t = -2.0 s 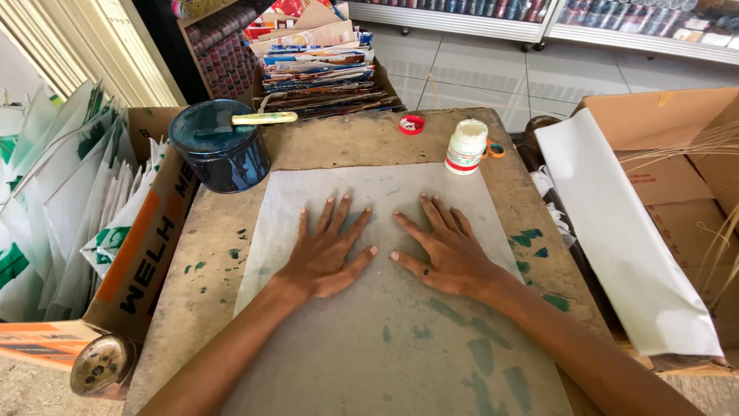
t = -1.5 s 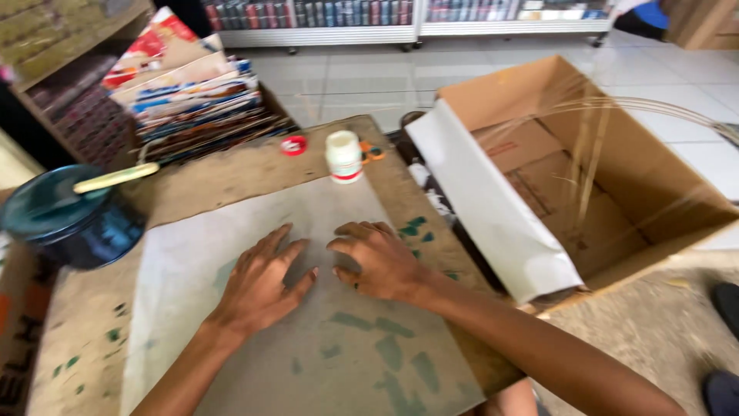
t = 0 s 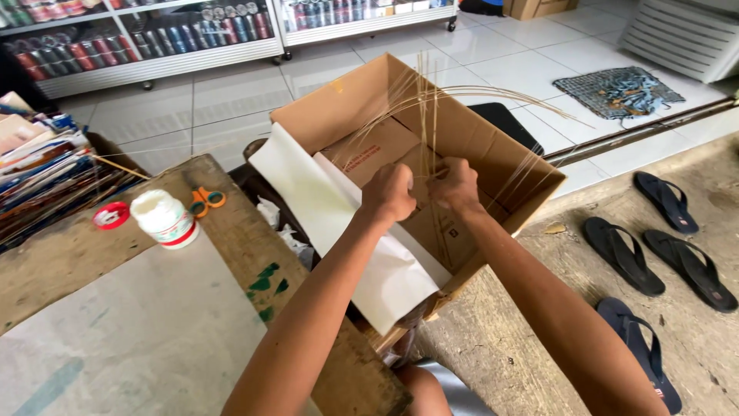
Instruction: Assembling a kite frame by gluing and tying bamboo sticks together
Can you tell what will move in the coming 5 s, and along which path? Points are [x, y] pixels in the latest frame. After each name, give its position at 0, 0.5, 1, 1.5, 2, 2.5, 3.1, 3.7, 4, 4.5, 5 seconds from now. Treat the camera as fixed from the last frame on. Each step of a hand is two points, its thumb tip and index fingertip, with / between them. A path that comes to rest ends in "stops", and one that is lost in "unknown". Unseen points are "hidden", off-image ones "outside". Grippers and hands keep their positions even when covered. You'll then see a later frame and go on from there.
bamboo and string kite frame: hidden hidden [456, 129] [453, 134] [445, 132] [418, 116] [403, 114] [393, 107] [394, 107] [392, 105] [388, 105]
bunch of bamboo kite frames: [428, 150] [420, 144] [460, 138] [457, 142] [447, 144] [449, 138] [453, 139] [459, 131] [459, 130] [453, 129] [443, 138]
left hand: [411, 197]/[405, 189] [411, 185]/[403, 173] [451, 156]/[447, 150] [446, 149]/[443, 148] [448, 138]/[442, 136] [419, 126]/[418, 123] [402, 123]/[406, 121] [408, 149]/[396, 127] [411, 153]/[397, 131] [403, 132]/[397, 123] [390, 123]/[394, 123]
right hand: [430, 184]/[433, 172] [428, 177]/[428, 171] [468, 156]/[464, 151] [458, 160]/[454, 155] [443, 169]/[446, 154] [498, 126]/[495, 123] [470, 154]/[467, 151] [458, 158]/[463, 150] [457, 151]/[463, 143] [447, 143]/[454, 138] [501, 73]/[504, 78]

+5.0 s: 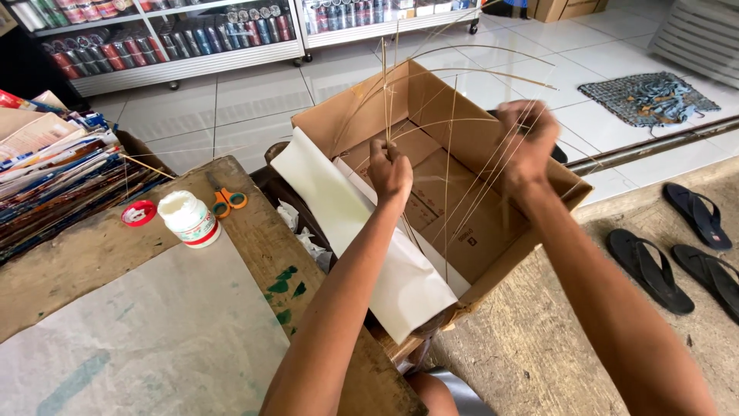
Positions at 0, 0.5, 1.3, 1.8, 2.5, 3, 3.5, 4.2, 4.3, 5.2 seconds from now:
bamboo and string kite frame: [388, 127] [407, 140] [458, 110] [462, 115] [475, 132] [470, 132] [477, 135] [499, 134] [498, 136] [481, 150]
bunch of bamboo kite frames: [450, 162] [450, 184] [450, 184] [450, 184] [450, 184] [450, 184] [450, 184] [450, 184] [450, 184] [452, 173]
left hand: [390, 145]/[394, 144] [408, 159]/[406, 158] [451, 95]/[439, 91] [442, 104]/[435, 96] [460, 124]/[454, 117] [443, 109]/[436, 99] [452, 115]/[446, 105] [475, 121]/[470, 109] [474, 123]/[470, 112] [470, 134]/[464, 123]
right hand: [499, 100]/[502, 104] [615, 24]/[619, 29] [464, 108]/[468, 116] [476, 122]/[479, 126] [485, 148]/[489, 149] [486, 172]/[518, 129] [513, 174]/[529, 171] [541, 169]/[574, 127] [525, 172]/[580, 117] [573, 140]/[581, 117]

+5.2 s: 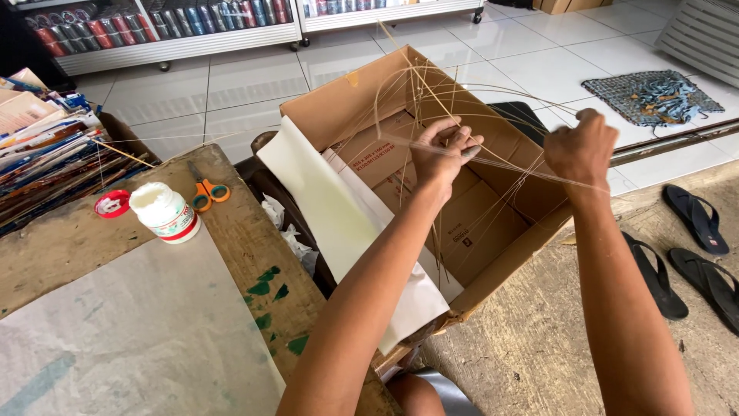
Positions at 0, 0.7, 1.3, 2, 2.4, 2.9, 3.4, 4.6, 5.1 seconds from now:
bamboo and string kite frame: [476, 144] [482, 119] [422, 113] [237, 108] [53, 210] [24, 272] [7, 266] [7, 287] [21, 286]
bunch of bamboo kite frames: [445, 168] [437, 165] [422, 173] stops
left hand: [465, 127]/[460, 116] [461, 104]/[456, 94] [393, 82]/[388, 76] [194, 64]/[189, 45] [9, 158]/outside outside outside outside outside
right hand: [569, 136]/[578, 113] [563, 93]/[555, 85] [465, 112]/[468, 99] [263, 154]/[275, 146] [137, 306]/[110, 274] [71, 339]/[63, 327] [78, 365]/[81, 354] outside/[37, 393] unknown

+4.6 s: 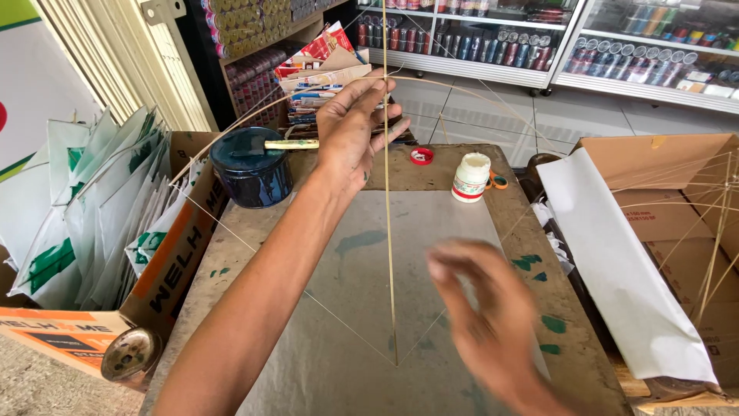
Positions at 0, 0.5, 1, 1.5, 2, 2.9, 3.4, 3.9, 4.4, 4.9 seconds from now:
bamboo and string kite frame: [388, 185] [389, 188] [388, 199] [395, 215] [397, 227] [404, 243] [416, 239] [404, 235] [395, 256] [388, 260]
left hand: [381, 86]/[384, 75] [382, 94]/[385, 81] [377, 106]/[380, 94] [380, 131]/[380, 124] [390, 151]/[390, 148] [342, 193]/[350, 182] [291, 170]/[303, 170] [338, 176]/[351, 167] [386, 180]/[388, 184] [381, 184]/[381, 192]

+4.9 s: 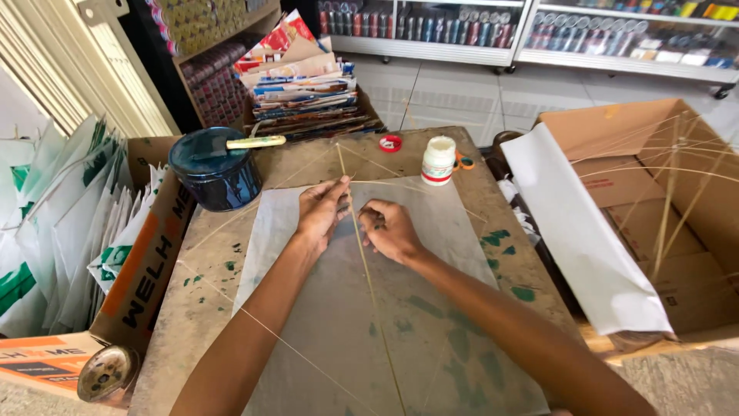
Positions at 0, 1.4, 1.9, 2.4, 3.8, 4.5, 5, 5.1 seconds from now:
bamboo and string kite frame: [361, 252] [365, 287] [368, 277] [368, 275] [374, 272] [365, 273] stops
white glue jar with red label: [439, 161] [439, 161] [439, 161] [439, 161] [446, 171] [399, 219] [394, 232] [394, 232]
left hand: [348, 177]/[348, 184] [348, 208]/[350, 206] [353, 205]/[356, 201] [354, 206]/[358, 200] [359, 206]/[360, 219] [357, 212]/[346, 204] [354, 214]/[353, 200] [353, 215]/[352, 199]
right hand: [365, 217]/[359, 221] [373, 237]/[371, 231] [369, 221]/[364, 226] [359, 236]/[361, 229] [431, 181]/[464, 149] [383, 235]/[410, 184] [382, 250]/[399, 199] [379, 251]/[394, 202]

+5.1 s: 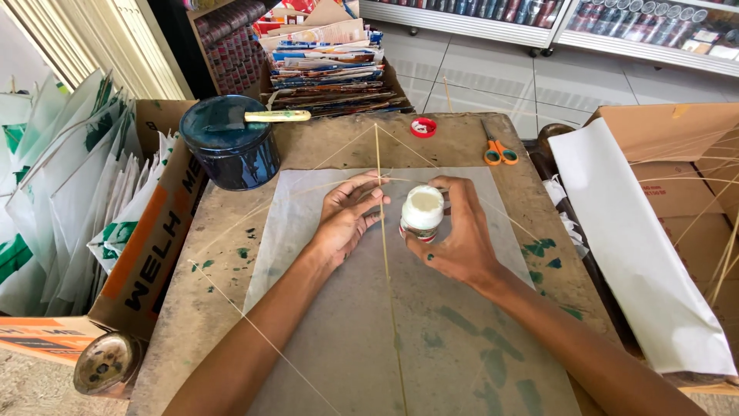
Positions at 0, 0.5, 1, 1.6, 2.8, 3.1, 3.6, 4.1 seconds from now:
white glue jar with red label: [423, 214] [418, 211] [424, 210] [442, 207] stops
left hand: [381, 191]/[379, 174] [380, 192]/[379, 173] [381, 193]/[380, 174] [378, 192]/[375, 171] [360, 183]/[354, 169] stops
right hand: [409, 234]/[432, 180] [404, 228]/[420, 208] [411, 228]/[419, 217] [430, 228]/[436, 211] [432, 228]/[442, 216] [434, 231]/[441, 215] [424, 227]/[441, 214] [439, 216]/[446, 188]

